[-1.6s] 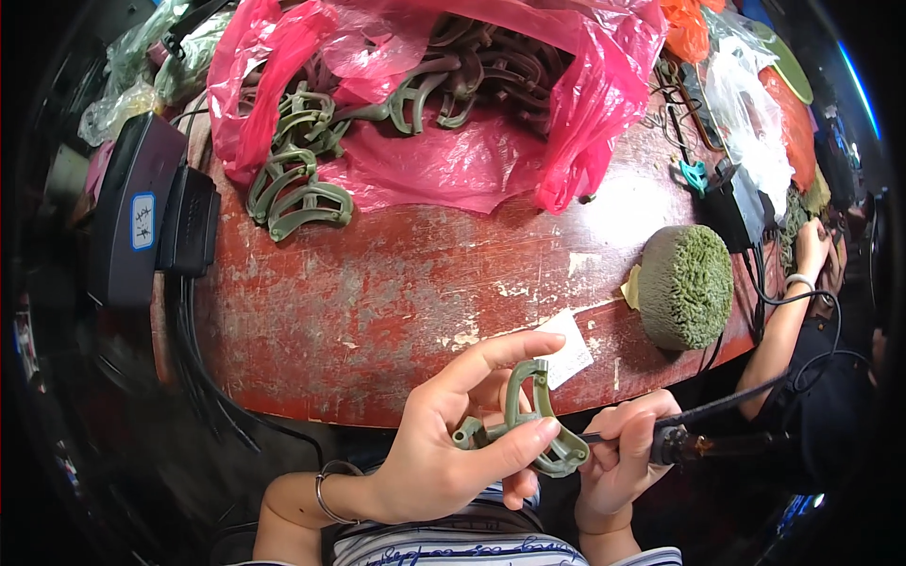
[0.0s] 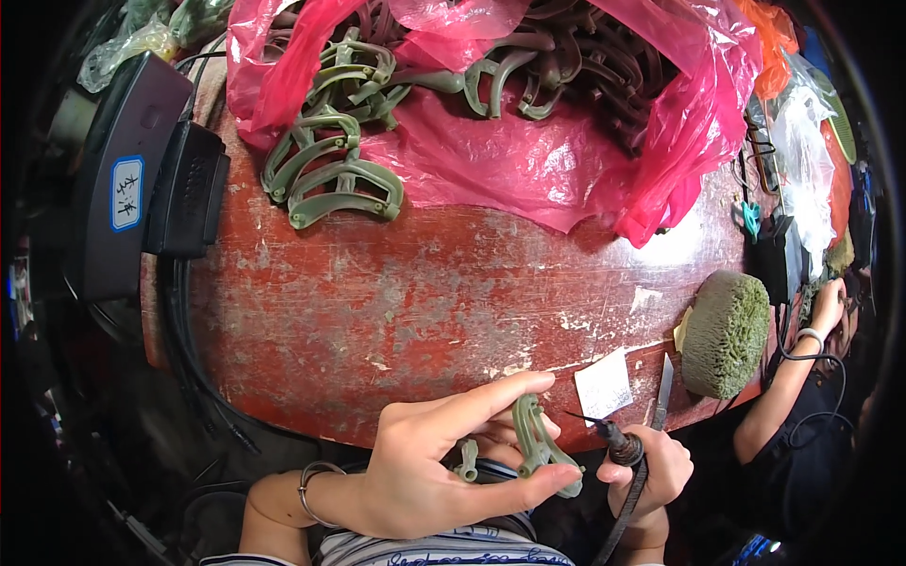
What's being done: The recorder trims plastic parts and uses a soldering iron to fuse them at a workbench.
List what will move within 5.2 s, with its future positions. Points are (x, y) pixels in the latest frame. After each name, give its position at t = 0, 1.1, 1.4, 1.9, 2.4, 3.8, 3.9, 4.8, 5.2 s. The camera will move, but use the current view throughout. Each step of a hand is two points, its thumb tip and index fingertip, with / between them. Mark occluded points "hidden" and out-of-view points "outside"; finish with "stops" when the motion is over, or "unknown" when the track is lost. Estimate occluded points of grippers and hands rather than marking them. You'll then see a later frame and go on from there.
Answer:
soldering iron: (617, 441) (604, 438) (606, 438) (611, 441) (609, 439) (664, 457) (696, 428) (602, 144) (697, 252)
flat metal trimming blade: (644, 460) (641, 451) (644, 453) (647, 449) (646, 449) (665, 473) (686, 459) (618, 265) (691, 360)
bunch of green plastic parts: (529, 446) (527, 443) (524, 443) (522, 445) (525, 446) (493, 444) (477, 436) (402, 412) (419, 394)
left hand: (561, 472)/(553, 373) (557, 481)/(548, 375) (553, 486)/(546, 373) (555, 489)/(549, 373) (553, 487)/(548, 370) (515, 440)/(533, 400) (514, 433)/(530, 368) (455, 390)/(470, 367) (489, 388)/(520, 364)
right hand: (582, 471)/(624, 435) (579, 469)/(622, 435) (583, 468)/(624, 437) (590, 469)/(624, 439) (586, 468)/(623, 438) (641, 489)/(607, 467) (634, 444)/(630, 437) (578, 170)/(588, 131) (662, 244)/(645, 225)

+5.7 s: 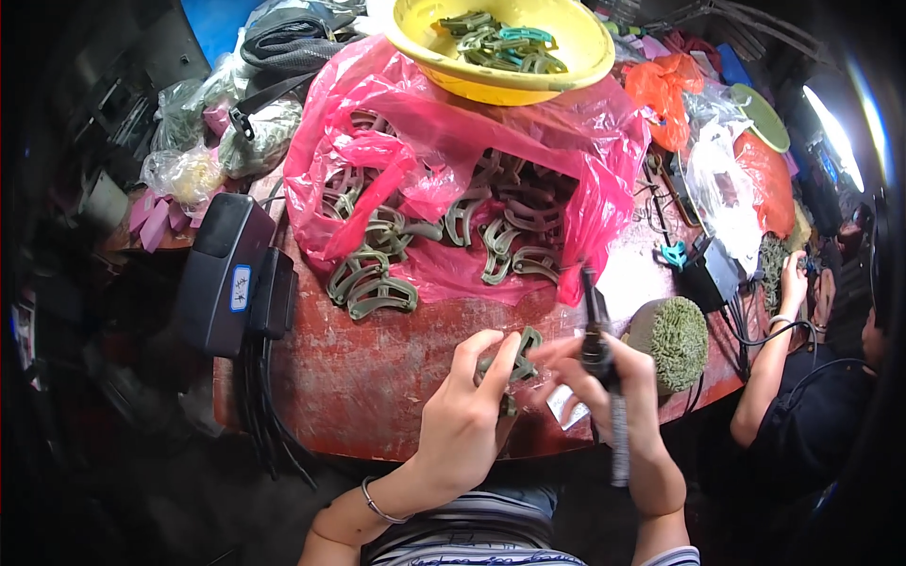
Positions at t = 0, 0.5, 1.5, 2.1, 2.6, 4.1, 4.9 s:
soldering iron: (596, 347) (643, 371) (677, 463) (636, 458) (636, 458) (565, 363) (701, 454)
flat metal trimming blade: (619, 424) (650, 402) (653, 452) (610, 419) (602, 427) (561, 325) (664, 442)
bunch of green plastic parts: (493, 389) (492, 392) (493, 460) (500, 474) (495, 466) (434, 410) (474, 417)
green curved plastic part: (521, 357) (521, 343) (542, 418) (548, 441) (548, 456) hidden hidden
green curved plastic part: (535, 263) (535, 263) (535, 263) (535, 263) (535, 263) (515, 360) (539, 400)
left hand: (510, 396)/(517, 341) (504, 363)/(507, 346) (540, 430)/(550, 431) (557, 463)/(545, 399) (560, 486)/(553, 412) (464, 394)/(473, 379) (540, 405)/(532, 401)
right hand: (563, 359)/(551, 357) (613, 394)/(590, 387) (648, 447)/(626, 441) (572, 473)/(569, 482) (579, 482)/(569, 486) (546, 390)/(528, 359) (669, 444)/(645, 436)

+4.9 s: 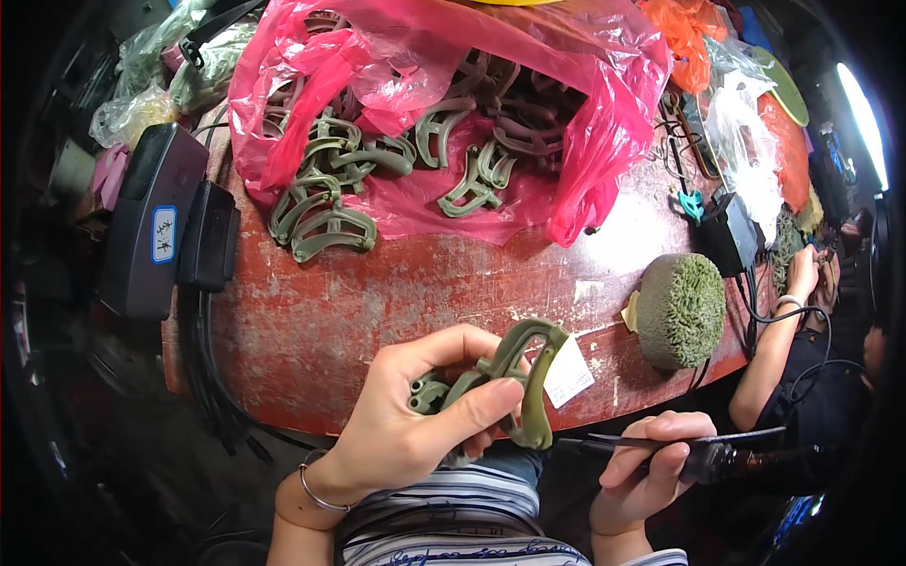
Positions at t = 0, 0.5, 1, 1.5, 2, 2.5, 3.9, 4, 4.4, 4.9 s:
soldering iron: (722, 463) (698, 462) (696, 467) (680, 468) (638, 435) (632, 423) (687, 500) (684, 499) (685, 496) (679, 494)
flat metal trimming blade: (679, 441) (677, 435) (669, 442) (657, 445) (646, 441) (626, 436) (667, 475) (673, 476) (674, 468) (663, 468)
bunch of green plastic parts: (436, 399) (451, 422) (448, 431) (443, 436) (441, 414) (433, 403) (483, 462) (484, 461) (474, 451) (469, 445)
green curved plastic part: (524, 379) (539, 410) (538, 410) (517, 406) (501, 380) (500, 368) (547, 403) (546, 399) (537, 393) (530, 386)
left hand: (525, 387)/(514, 378) (527, 423)/(537, 404) (528, 430)/(537, 384) (510, 428)/(517, 363) (497, 395)/(501, 330) (498, 380)/(498, 311) (546, 422)/(543, 352) (543, 419)/(533, 340) (536, 416)/(520, 330) (536, 412)/(517, 326)
right hand: (688, 448)/(655, 428) (647, 438)/(635, 422) (643, 443)/(636, 433) (630, 448)/(617, 433) (590, 440)/(635, 411) (580, 446)/(582, 394) (642, 469)/(638, 455) (631, 475)/(630, 457) (652, 455)/(648, 447) (643, 455)/(637, 437)

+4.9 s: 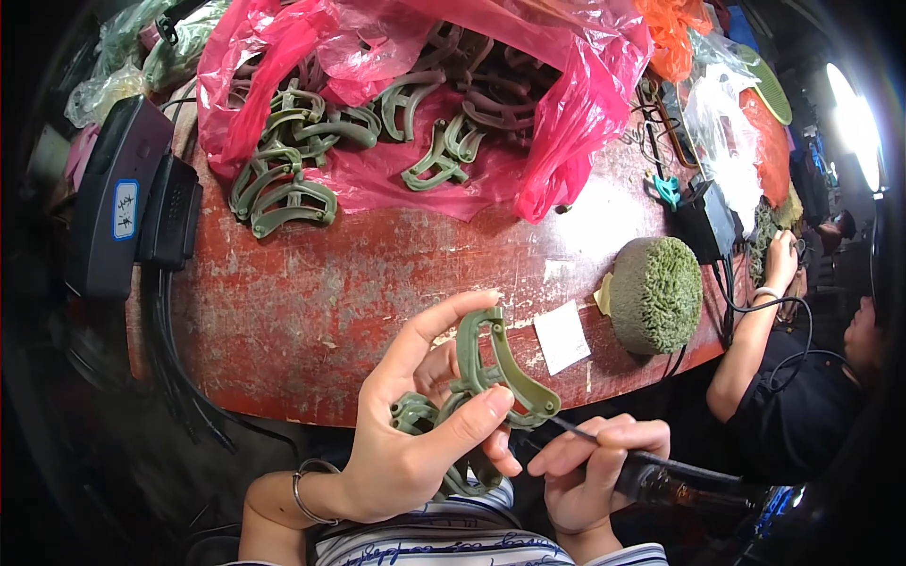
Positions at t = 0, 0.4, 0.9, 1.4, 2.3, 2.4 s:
soldering iron: (662, 484) (618, 443) (634, 432) (627, 424) (547, 311) (560, 309)
flat metal trimming blade: (644, 457) (616, 388) (605, 392) (602, 382) (551, 260) (563, 266)
bunch of green plastic parts: (436, 432) (442, 435) (457, 433) (454, 417) (338, 365) (340, 368)
green curved plastic part: (500, 368) (513, 389) (543, 422) (532, 406) hidden hidden
left hand: (507, 396)/(485, 305) (520, 432)/(509, 324) (538, 472)/(535, 353) (529, 454)/(519, 341) (381, 341)/(379, 320) (386, 343)/(386, 320)
right hand: (623, 443)/(615, 425) (540, 438)/(533, 451) (590, 464)/(597, 486) (583, 451)/(574, 471) (517, 331)/(511, 306) (525, 327)/(522, 308)

